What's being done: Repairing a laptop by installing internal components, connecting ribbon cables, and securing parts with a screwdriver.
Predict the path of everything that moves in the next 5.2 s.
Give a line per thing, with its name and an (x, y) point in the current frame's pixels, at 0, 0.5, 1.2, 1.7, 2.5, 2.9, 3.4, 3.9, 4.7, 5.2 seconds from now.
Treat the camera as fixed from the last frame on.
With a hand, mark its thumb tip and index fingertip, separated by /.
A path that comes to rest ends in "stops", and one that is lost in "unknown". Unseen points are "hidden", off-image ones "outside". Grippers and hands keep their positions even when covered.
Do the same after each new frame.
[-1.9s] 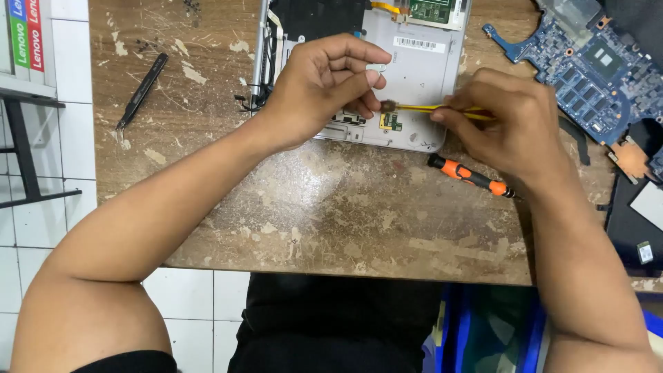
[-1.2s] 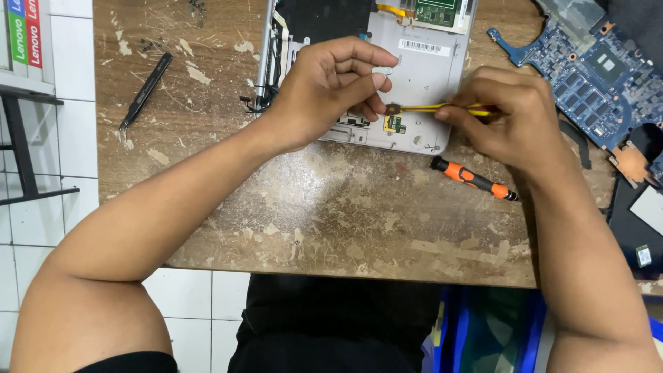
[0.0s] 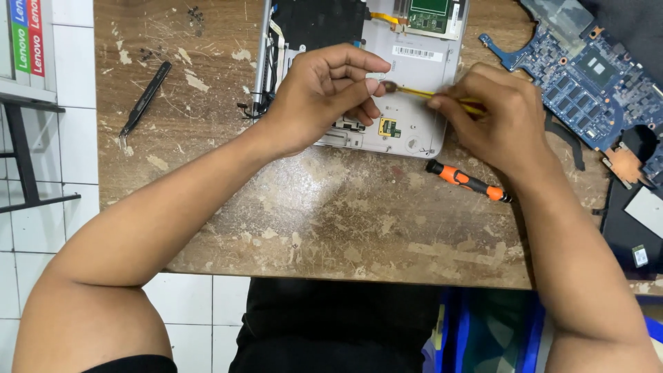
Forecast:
yellow toothbrush: (443, 98) (448, 92) (433, 112) (432, 120) (430, 133) (423, 125) (391, 118) (397, 112) stops
small metal bracket: (376, 76) (376, 76) (374, 76) (375, 92) (373, 81) (372, 76) (372, 78) (372, 72) stops
silver laptop chassis: (364, 57) (364, 57) (364, 57) (364, 57) (354, 68) (350, 71) stops
left hand: (378, 90)/(388, 71) (377, 88)/(387, 71) (377, 89)/(388, 72) (381, 102)/(389, 93) (376, 111)/(402, 102) (374, 84)/(380, 76) stops
right hand: (430, 100)/(447, 104) (439, 90)/(454, 96) (439, 115)/(434, 105) (438, 123)/(432, 113) (426, 143)/(429, 126) (415, 134)/(422, 123) (385, 125)/(394, 113) (392, 119)/(400, 106) (391, 121)/(401, 112) (391, 127)/(399, 117)

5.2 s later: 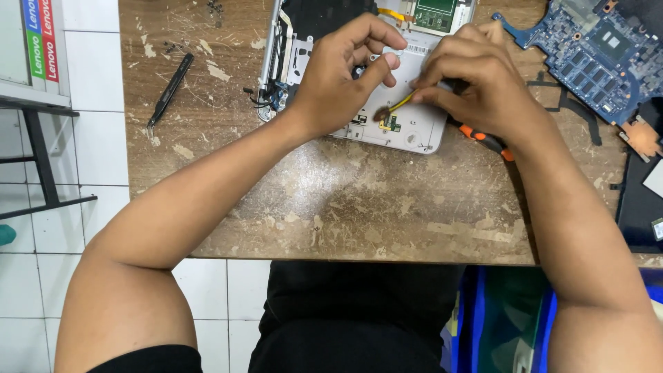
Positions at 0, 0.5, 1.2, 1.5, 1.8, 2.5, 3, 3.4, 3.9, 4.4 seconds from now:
yellow toothbrush: (413, 96) (417, 93) (420, 96) (422, 95) (421, 98) (422, 95) (420, 110) (423, 124) (452, 123) (441, 106)
right hand: (408, 107)/(416, 97) (414, 97)/(426, 92) (412, 104)/(424, 95) (415, 104)/(428, 93) (416, 103)/(429, 93) (415, 103)/(432, 96) (414, 119)/(427, 109) (415, 131)/(438, 130) (437, 126)/(458, 127) (424, 110)/(445, 110)

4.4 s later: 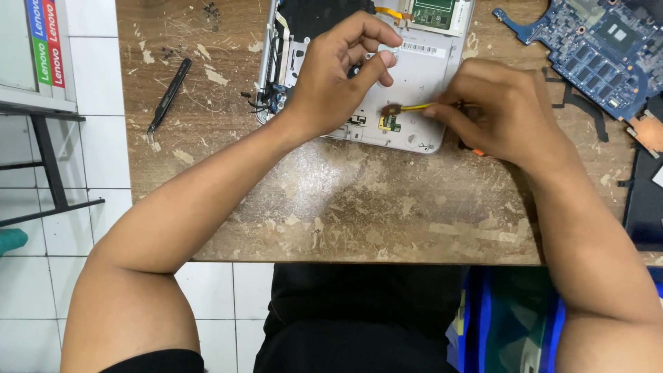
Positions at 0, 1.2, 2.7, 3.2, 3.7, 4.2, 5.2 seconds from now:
yellow toothbrush: (440, 106) (441, 113) (443, 122) (445, 121) (448, 113) (448, 109) (461, 92)
left hand: (392, 56)/(394, 47) (392, 57)/(395, 47) (393, 58)/(396, 48) (392, 58)/(394, 47) (392, 57)/(393, 46) (393, 58)/(394, 46) (405, 66)/(401, 44)
right hand: (423, 110)/(444, 110) (421, 117)/(444, 113) (428, 125)/(456, 127) (420, 121)/(445, 121) (431, 103)/(458, 108) (430, 110)/(450, 111) (437, 84)/(466, 90)

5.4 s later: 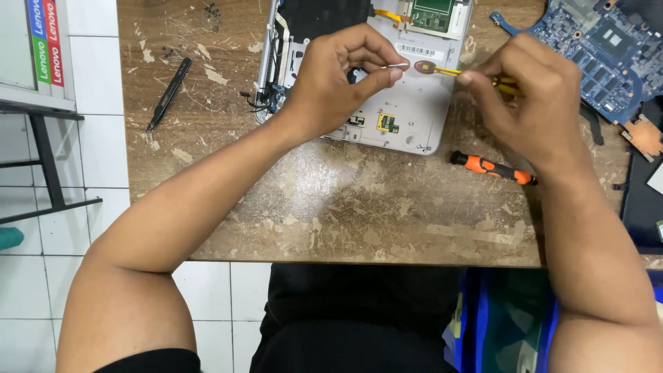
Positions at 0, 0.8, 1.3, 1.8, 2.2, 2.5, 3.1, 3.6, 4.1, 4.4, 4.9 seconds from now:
yellow toothbrush: (478, 77) (465, 92) (441, 96) (459, 88) (486, 77) (482, 72) (485, 87) stops
small metal bracket: (397, 65) (398, 87) (393, 79) (399, 72) (402, 71) (405, 74) (409, 86) (410, 102) (405, 102) stops
left hand: (403, 74)/(399, 64) (406, 99)/(395, 82) (402, 96)/(389, 71) (397, 76)/(392, 66) (399, 72)/(396, 57) (401, 75)/(401, 60) (401, 85)/(403, 79) (401, 94)/(409, 94) (403, 103)/(406, 99) (403, 108)/(408, 85) (404, 92)/(402, 82)
right hand: (458, 71)/(481, 79) (443, 90)/(464, 91) (423, 95)/(444, 97) (444, 86)/(466, 92) (468, 71)/(480, 74) (479, 66)/(494, 74) (428, 107)/(436, 86) (413, 115)/(420, 104) (411, 115)/(417, 104) (407, 115)/(409, 105) (406, 119)/(405, 93)

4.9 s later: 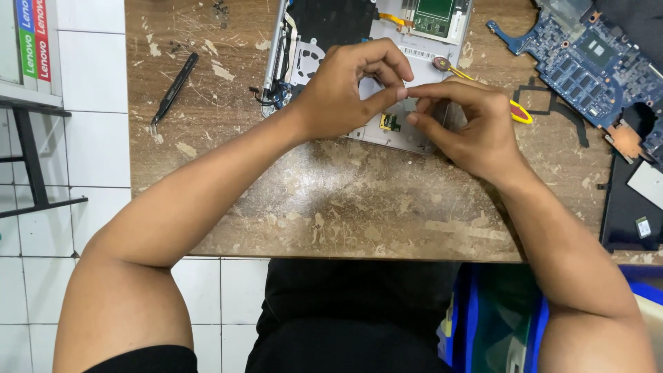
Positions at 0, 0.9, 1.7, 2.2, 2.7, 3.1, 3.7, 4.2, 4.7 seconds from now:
small metal bracket: (407, 105) (388, 121) (382, 125) (382, 124) (383, 120) (385, 121) stops
left hand: (409, 91)/(408, 81) (382, 88)/(397, 69) (385, 108)/(405, 72) (385, 106)/(406, 74) (383, 106)/(410, 74) (385, 109)/(409, 72) (377, 119)/(411, 70) (381, 120)/(408, 73) (384, 117)/(408, 72)
right hand: (408, 118)/(409, 92) (384, 139)/(389, 118) (388, 140)/(390, 120) (381, 145)/(389, 116) (380, 142)/(382, 126) (384, 135)/(385, 122) (389, 137)/(405, 109) (391, 137)/(404, 110) (398, 122)/(402, 106)

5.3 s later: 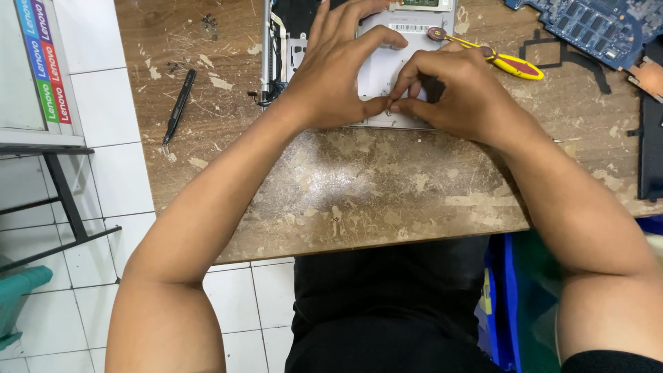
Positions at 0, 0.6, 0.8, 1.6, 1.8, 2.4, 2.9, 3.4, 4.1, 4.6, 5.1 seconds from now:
orange and black screwdriver: hidden (505, 133) (505, 133) (488, 142) (467, 115) (462, 98) (466, 78) (482, 46) stops
left hand: (392, 104)/(403, 48) (391, 106)/(402, 51) (392, 104)/(401, 51) (396, 106)/(403, 52) (397, 106)/(404, 52) (394, 104)/(402, 54) (398, 100)/(400, 53) (402, 98)/(407, 74) (412, 110)/(404, 104) (409, 103)/(408, 99) (406, 96)/(407, 92)
right hand: (394, 106)/(403, 95) (441, 63)/(457, 55) (509, 52)/(526, 42) (477, 143)/(470, 142) (476, 127)/(490, 115) (451, 111)/(457, 89) (457, 86)/(464, 63) (475, 44)/(486, 25) (471, 44)/(485, 18) (475, 38)/(491, 15) (455, 60)/(490, 20)

